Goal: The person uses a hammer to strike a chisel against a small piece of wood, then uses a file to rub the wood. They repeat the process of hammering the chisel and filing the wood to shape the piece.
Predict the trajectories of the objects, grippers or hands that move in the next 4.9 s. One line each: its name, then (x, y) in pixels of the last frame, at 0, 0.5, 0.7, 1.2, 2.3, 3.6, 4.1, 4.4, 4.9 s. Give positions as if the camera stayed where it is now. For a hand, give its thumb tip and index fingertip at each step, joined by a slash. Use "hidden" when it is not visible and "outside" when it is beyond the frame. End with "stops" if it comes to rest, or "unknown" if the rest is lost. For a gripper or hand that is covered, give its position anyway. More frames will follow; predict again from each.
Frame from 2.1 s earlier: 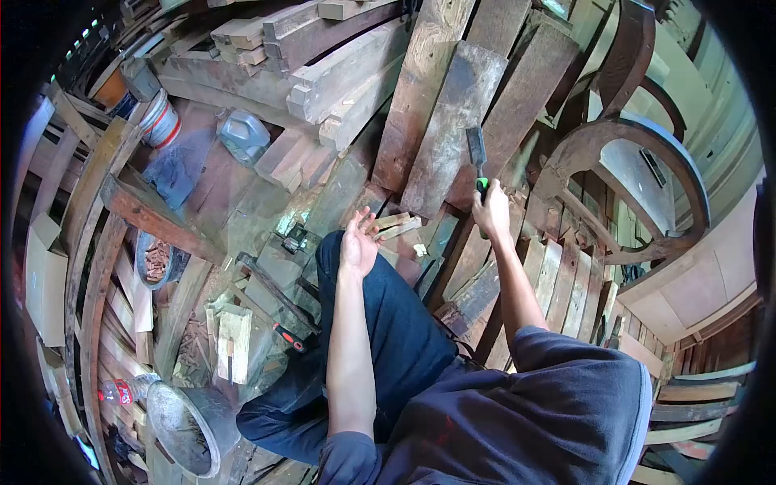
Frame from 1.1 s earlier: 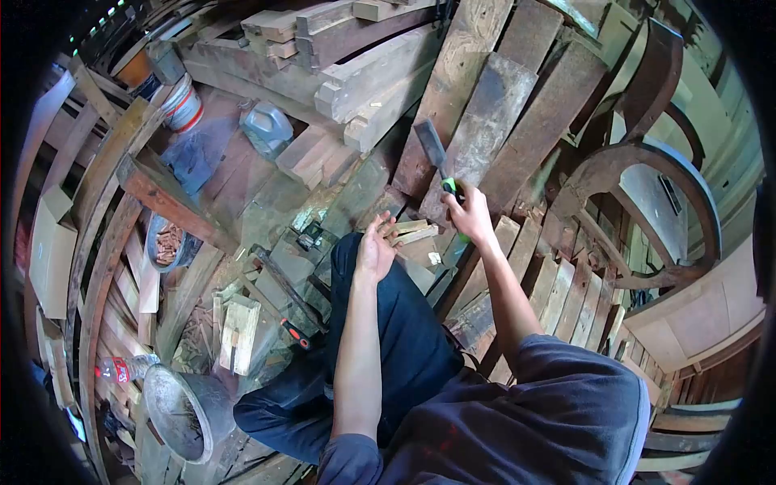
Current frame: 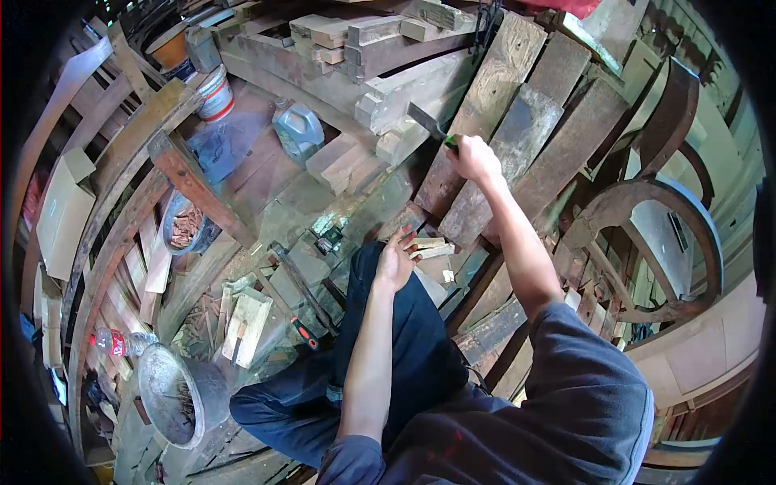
wide chisel with green handle: (445, 138) (446, 130) (450, 109) (440, 134) (450, 167) (507, 214) (449, 196) (447, 197) (428, 164)
right hand: (449, 149)/(459, 142) (454, 144)/(462, 135) (456, 126)/(464, 120) (451, 147)/(456, 139) (446, 182)/(452, 189) (506, 207)/(507, 251) (445, 206)/(448, 216) (446, 207)/(449, 214) (425, 167)/(424, 179)

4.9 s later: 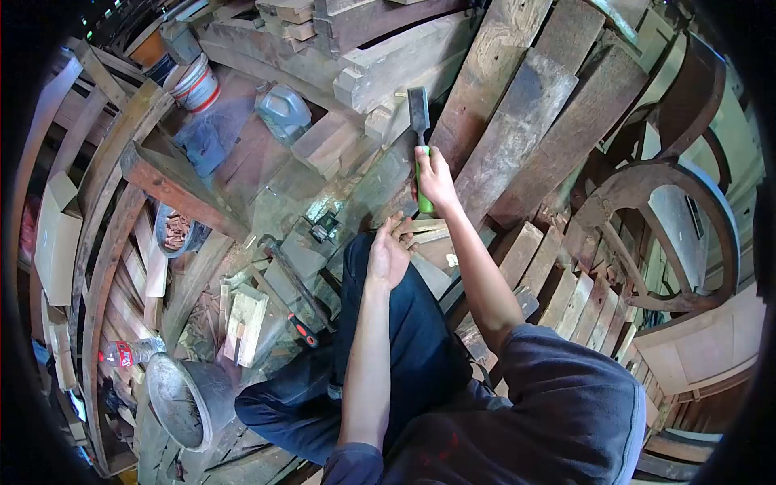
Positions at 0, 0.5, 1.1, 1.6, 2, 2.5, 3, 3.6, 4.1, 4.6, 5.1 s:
wide chisel with green handle: (422, 144) (412, 149) (411, 149) (428, 177) (425, 172) (420, 153) (422, 168) (427, 151) (429, 157) (427, 177) (360, 202)
right hand: (418, 149)/(419, 162) (409, 149)/(407, 162) (408, 154)/(407, 163) (429, 181)/(426, 189) (425, 178)/(424, 185) (417, 162)/(427, 164) (422, 176)/(432, 177) (427, 158)/(436, 158) (429, 160)/(439, 166) (428, 182)/(436, 188) (367, 202)/(363, 216)

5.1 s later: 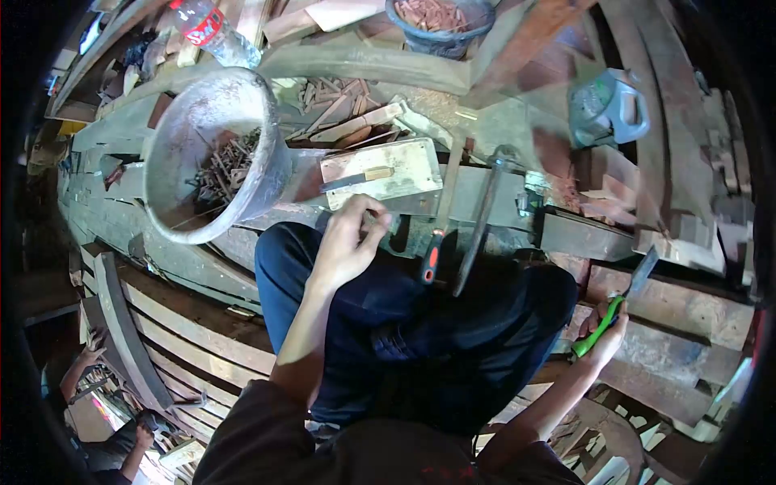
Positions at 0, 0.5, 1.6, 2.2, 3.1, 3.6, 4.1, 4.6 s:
wide chisel with green handle: (623, 296) (597, 233) (572, 226) (453, 229) (426, 217) (428, 221) stops
left hand: (388, 218)/(382, 216) (371, 203)/(366, 165) (374, 204)/(368, 167) stops
right hand: (626, 304)/(611, 302) (602, 243)/(584, 236) (578, 234)/(560, 234) (459, 242)/(454, 252) (430, 224)/(428, 235) (433, 230)/(431, 240) (435, 232)/(435, 243) (440, 237)/(439, 243)

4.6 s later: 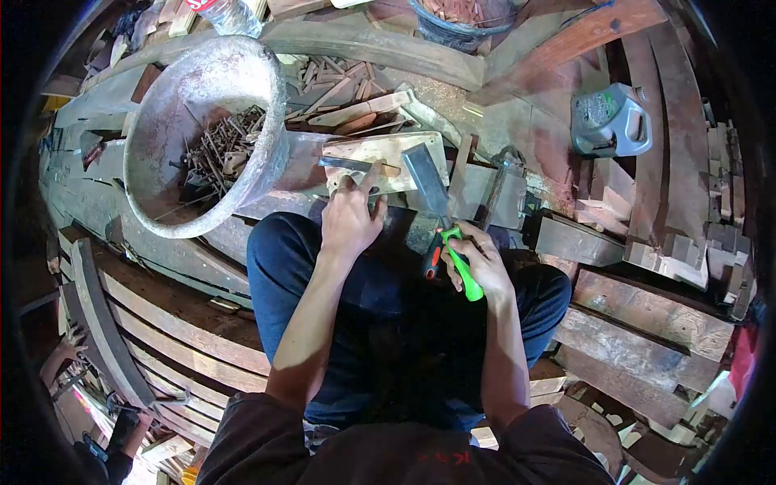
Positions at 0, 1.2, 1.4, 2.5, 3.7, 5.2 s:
wide chisel with green handle: (445, 221) (450, 218) (438, 220) (430, 213) (599, 368) (657, 344)
left hand: (380, 199)/(378, 165) (379, 189)/(372, 182) (379, 190)/(372, 183) (384, 197)/(375, 187) (387, 206)/(383, 196) (377, 201)/(375, 195)
right hand: (452, 240)/(450, 246) (456, 233)/(451, 238) (444, 232)/(442, 238) (435, 221)/(427, 233) (570, 425)/(586, 367) (645, 357)/(647, 352)

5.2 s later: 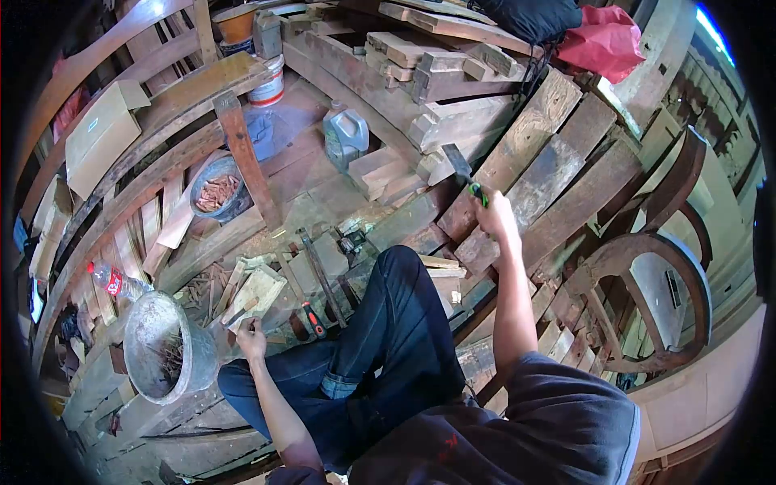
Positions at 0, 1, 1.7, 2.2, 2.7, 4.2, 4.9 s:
wide chisel with green handle: (470, 182) (442, 205) (487, 210) (502, 183) (486, 194) (469, 174) (490, 134)
right hand: (474, 199)/(477, 194) (453, 231)/(456, 201) (490, 212)/(484, 222) (507, 182)/(505, 187) (485, 202)/(481, 213) (483, 183)/(486, 181) (505, 146)/(507, 148)

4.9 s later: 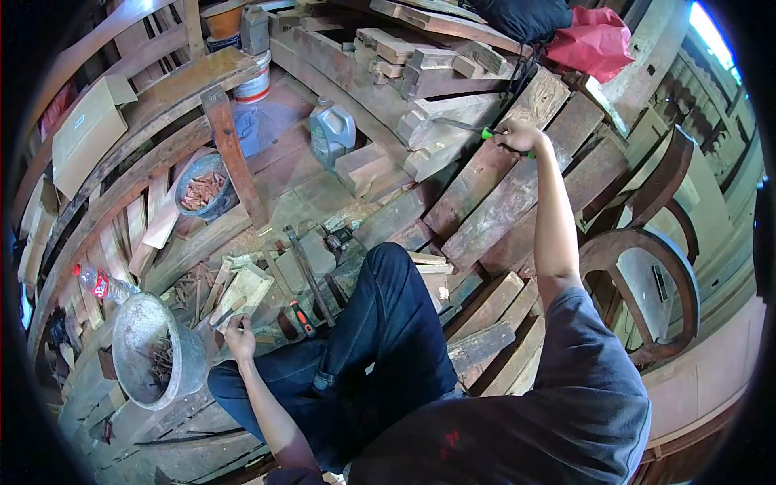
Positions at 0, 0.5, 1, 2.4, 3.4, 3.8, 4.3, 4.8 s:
wide chisel with green handle: (479, 131) (466, 88) (414, 180) (296, 341) (452, 95) (444, 136) (434, 144) (456, 92)
left hand: (244, 319)/(244, 317) (245, 320)/(245, 319) (245, 318)/(244, 317) (214, 330)/(221, 333) (233, 316)/(238, 320) stops
right hand: (494, 143)/(496, 145) (462, 95)/(472, 98) (420, 203)/(430, 200) (318, 354)/(325, 373) (444, 103)/(451, 109) (440, 146)/(448, 143) (437, 161)/(433, 160) (464, 113)/(466, 91)

